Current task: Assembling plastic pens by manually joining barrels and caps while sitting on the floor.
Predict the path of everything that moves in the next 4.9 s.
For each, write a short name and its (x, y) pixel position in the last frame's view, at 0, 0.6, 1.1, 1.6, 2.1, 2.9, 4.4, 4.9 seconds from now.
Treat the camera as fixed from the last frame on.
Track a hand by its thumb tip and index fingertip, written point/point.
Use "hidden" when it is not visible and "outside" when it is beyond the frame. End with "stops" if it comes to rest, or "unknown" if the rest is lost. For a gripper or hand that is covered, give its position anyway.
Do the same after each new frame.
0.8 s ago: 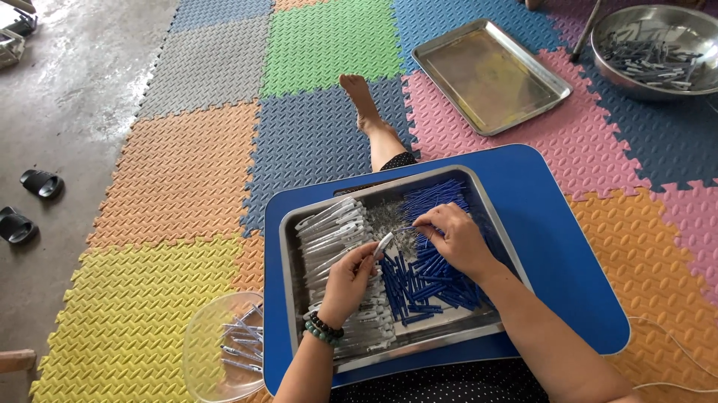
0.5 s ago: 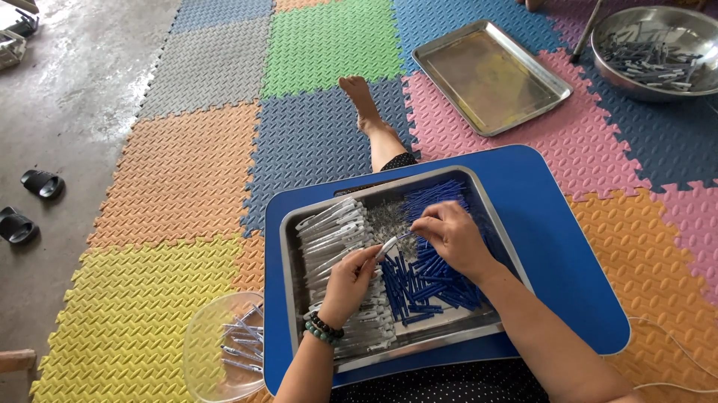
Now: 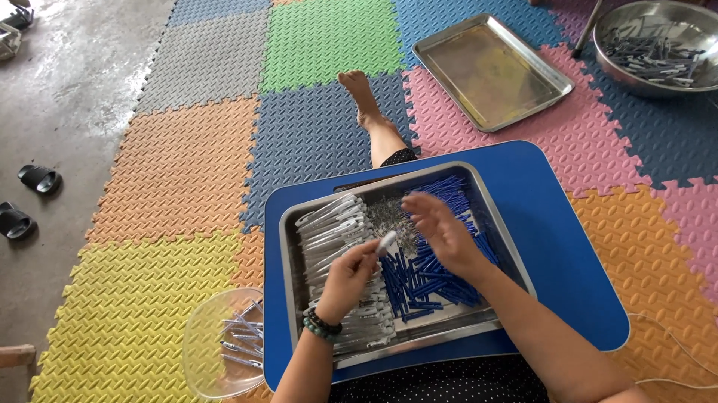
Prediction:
white and clear pen barrel: (383, 245) (355, 240) (365, 256) (381, 247) (386, 247) (387, 245) hidden hidden
left hand: (371, 257)/(380, 242) (353, 249)/(343, 219) (356, 250)/(338, 213) (373, 256)/(380, 239) (376, 257)/(383, 243) (377, 255)/(383, 246) (240, 298)/(228, 285) (338, 256)/(340, 249)
right hand: (416, 223)/(405, 201) (392, 258)/(399, 251) (407, 240)/(400, 206) (411, 224)/(411, 201) (417, 219)/(418, 205) (402, 230)/(401, 231) (411, 245)/(403, 236) (410, 245)/(408, 241)

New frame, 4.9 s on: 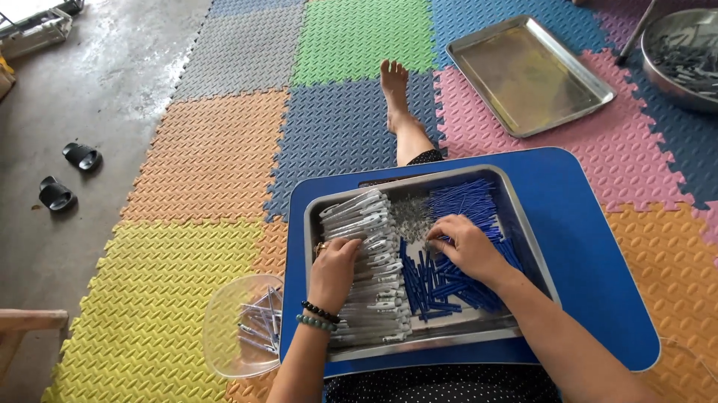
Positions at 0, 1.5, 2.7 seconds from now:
left hand: (356, 249)/(359, 243) (390, 246)/(396, 232) (390, 252)/(393, 234)
right hand: (430, 244)/(428, 239) (445, 213)/(442, 208) (446, 220)/(447, 186)

